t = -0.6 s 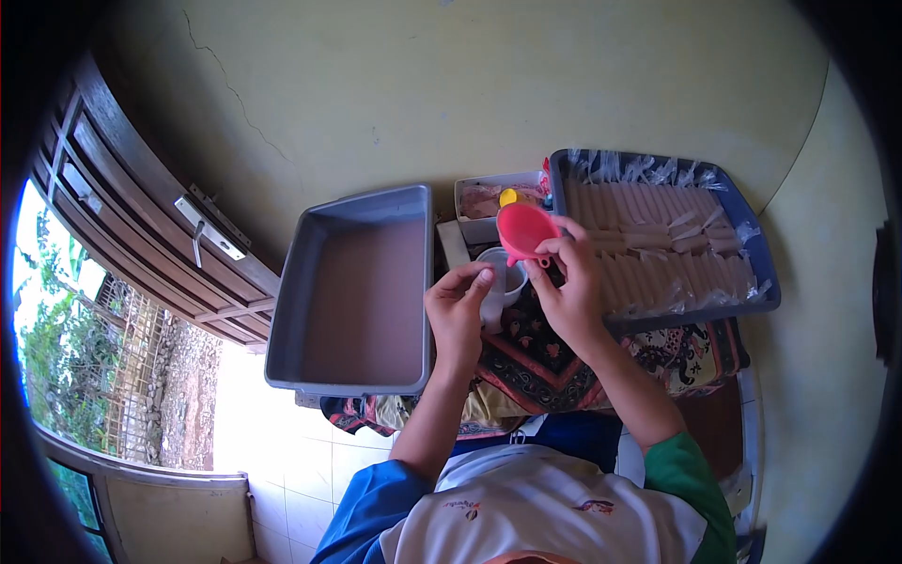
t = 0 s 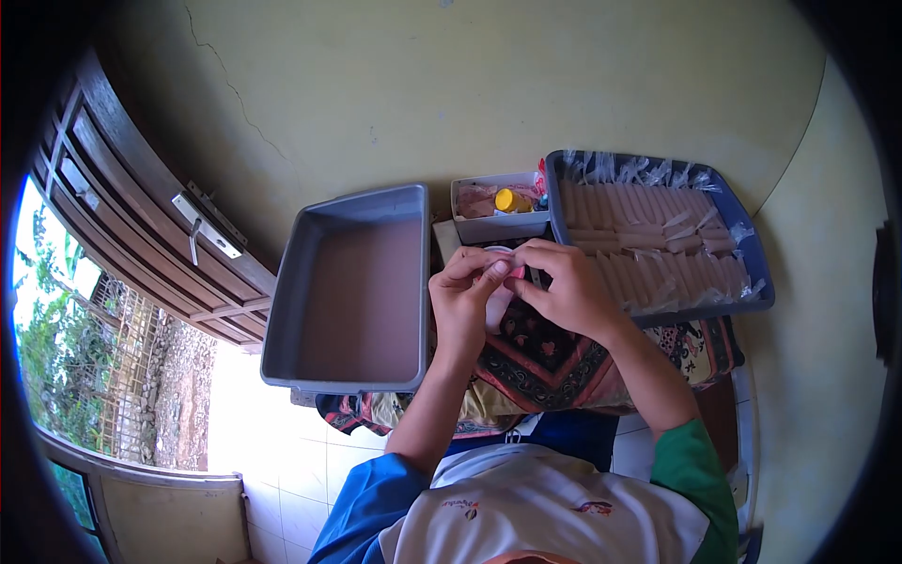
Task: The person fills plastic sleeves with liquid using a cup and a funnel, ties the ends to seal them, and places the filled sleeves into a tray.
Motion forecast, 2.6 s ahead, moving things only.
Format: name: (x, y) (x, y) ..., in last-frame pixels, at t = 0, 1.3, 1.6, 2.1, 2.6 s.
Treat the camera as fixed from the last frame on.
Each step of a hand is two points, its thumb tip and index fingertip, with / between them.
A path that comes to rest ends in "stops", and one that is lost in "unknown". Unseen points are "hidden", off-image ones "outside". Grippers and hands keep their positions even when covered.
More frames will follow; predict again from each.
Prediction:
plastic sleeve filled with brown liquid: (496, 303) (547, 301) (546, 298) (540, 299) hidden
left hand: (503, 266)/(505, 259) (565, 271)/(559, 290) (549, 265)/(553, 281) (540, 272)/(545, 279) (547, 281)/(549, 269)
right hand: (513, 285)/(512, 261) (569, 208)/(565, 208) (577, 219)/(570, 202) (550, 273)/(535, 261) (554, 275)/(556, 267)

